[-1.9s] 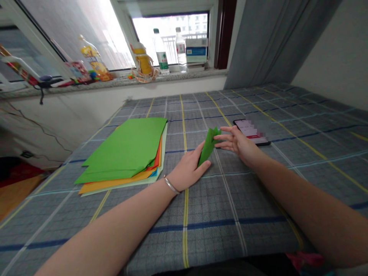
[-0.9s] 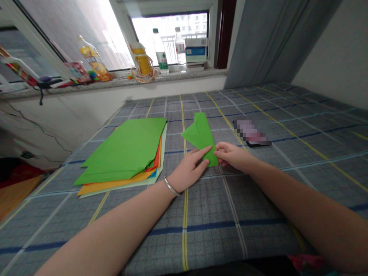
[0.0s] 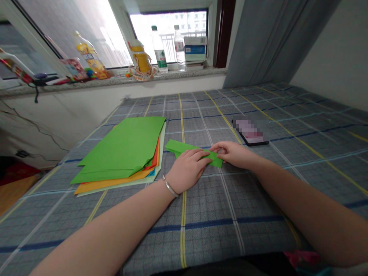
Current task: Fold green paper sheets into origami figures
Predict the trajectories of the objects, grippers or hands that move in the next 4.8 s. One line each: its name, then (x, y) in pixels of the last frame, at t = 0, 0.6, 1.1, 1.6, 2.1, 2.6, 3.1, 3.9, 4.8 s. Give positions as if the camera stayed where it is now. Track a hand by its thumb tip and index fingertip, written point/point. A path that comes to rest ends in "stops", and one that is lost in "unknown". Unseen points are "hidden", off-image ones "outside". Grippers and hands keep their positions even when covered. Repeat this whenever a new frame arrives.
left hand: (206, 166)/(213, 161) (205, 166)/(209, 164) (204, 164)/(207, 166) (203, 165)/(210, 162) (203, 165)/(208, 165) (210, 173)/(214, 162) (211, 170)/(215, 159) (208, 170)/(212, 164) (202, 164)/(205, 164)
right hand: (217, 157)/(211, 154) (221, 158)/(215, 160) (225, 163)/(216, 164) (214, 160)/(216, 161) (213, 158)/(216, 157) (219, 152)/(217, 151) (214, 157)/(212, 149) (222, 158)/(214, 149) (220, 154)/(215, 150)

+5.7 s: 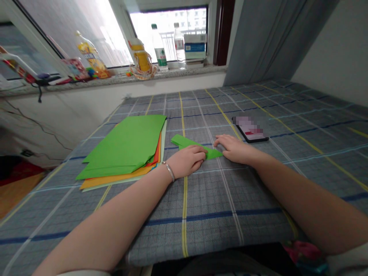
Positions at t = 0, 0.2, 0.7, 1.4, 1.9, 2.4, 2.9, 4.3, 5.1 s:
folded green origami paper: (195, 144) (195, 144) (199, 150) (195, 145) (194, 135) (209, 149) (202, 145) (201, 154) (203, 155)
left hand: (203, 160)/(205, 162) (203, 159)/(205, 157) (198, 151)/(195, 141) (185, 135)/(162, 126) (184, 134)/(181, 137) (202, 162)/(208, 165) (201, 166)/(214, 158) (200, 156)/(204, 145) (201, 159)/(207, 142)
right hand: (224, 151)/(214, 147) (217, 149)/(213, 149) (210, 155)/(212, 151) (217, 147)/(219, 146) (221, 137)/(223, 138) (221, 136)/(216, 135) (214, 145)/(206, 132) (215, 155)/(213, 156) (218, 157)/(224, 157)

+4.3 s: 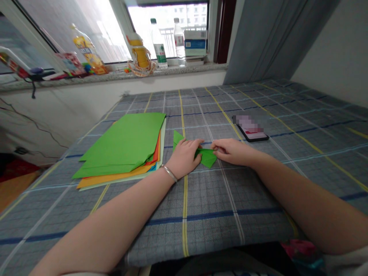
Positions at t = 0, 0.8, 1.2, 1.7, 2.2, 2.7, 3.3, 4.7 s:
left hand: (200, 155)/(204, 144) (201, 158)/(208, 141) (205, 160)/(208, 154) (203, 156)/(206, 153) (203, 156)/(206, 153) (203, 158)/(206, 153) (202, 158)/(208, 154) (204, 162)/(209, 161)
right hand: (216, 153)/(213, 155) (218, 156)/(224, 156) (218, 155)/(222, 154) (225, 160)/(212, 160) (217, 158)/(211, 156) (211, 155)/(208, 153) (214, 151)/(208, 139) (221, 156)/(210, 140)

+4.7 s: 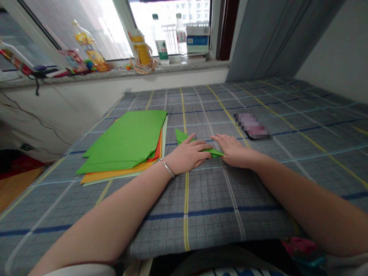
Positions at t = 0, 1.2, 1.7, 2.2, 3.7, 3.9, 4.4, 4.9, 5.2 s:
folded green origami paper: (205, 150) (202, 151) (195, 147) (194, 137) (207, 145) (208, 146) (213, 150) (207, 149) (208, 148)
left hand: (205, 160)/(211, 159) (200, 147)/(200, 140) (184, 135)/(178, 123) (182, 126)/(183, 127) (184, 143)/(194, 142) (188, 143)/(197, 142) (201, 154)/(210, 151) (197, 148)/(201, 142) (201, 153)/(208, 147)
right hand: (222, 154)/(211, 137) (211, 154)/(213, 148) (210, 155)/(216, 154) (213, 146)/(217, 147) (219, 147)/(216, 143) (219, 147)/(217, 142) (218, 149)/(217, 146) (217, 154)/(212, 153) (218, 157)/(211, 154)

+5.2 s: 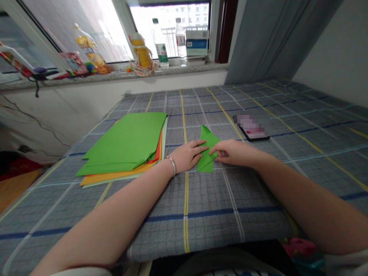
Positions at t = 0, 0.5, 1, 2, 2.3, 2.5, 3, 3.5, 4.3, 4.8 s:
folded green origami paper: (208, 150) (206, 148) (210, 146) (211, 141) (211, 142) (211, 142) (210, 144) (210, 147) (210, 150) (212, 149)
left hand: (201, 154)/(208, 149) (202, 167)/(207, 150) (201, 167)/(209, 151) (204, 166)/(207, 152) (203, 166)/(206, 156) (203, 166)/(207, 166) (195, 169)/(197, 173) (198, 171)/(204, 170) (201, 170)/(199, 171) (200, 155)/(203, 151)
right hand: (217, 158)/(211, 156) (215, 164)/(208, 164) (215, 164)/(209, 164) (208, 160)/(210, 162) (210, 159)/(210, 158) (210, 159)/(210, 157) (211, 159)/(209, 158) (210, 159)/(207, 156) (213, 160)/(207, 140) (221, 158)/(214, 136)

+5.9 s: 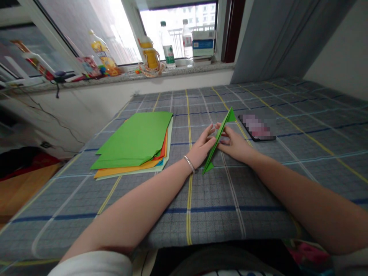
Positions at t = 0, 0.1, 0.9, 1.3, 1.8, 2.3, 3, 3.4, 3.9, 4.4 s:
folded green origami paper: (219, 138) (218, 138) (215, 139) (212, 137) (214, 140) (214, 139) (212, 137) (213, 137) (209, 137) (210, 142)
left hand: (215, 139)/(214, 125) (216, 141)/(216, 126) (219, 151)/(214, 128) (220, 156)/(213, 128) (222, 162)/(213, 127) (217, 150)/(210, 128) (203, 140)/(206, 123) (202, 136)/(208, 128) (203, 139)/(205, 141) (198, 142)/(204, 137)
right hand: (215, 145)/(215, 123) (215, 143)/(214, 125) (216, 145)/(212, 125) (214, 145)/(210, 128) (215, 146)/(210, 130) (215, 144)/(212, 139) (223, 139)/(215, 131) (225, 137)/(217, 134) (221, 137)/(220, 134) (225, 139)/(229, 140)

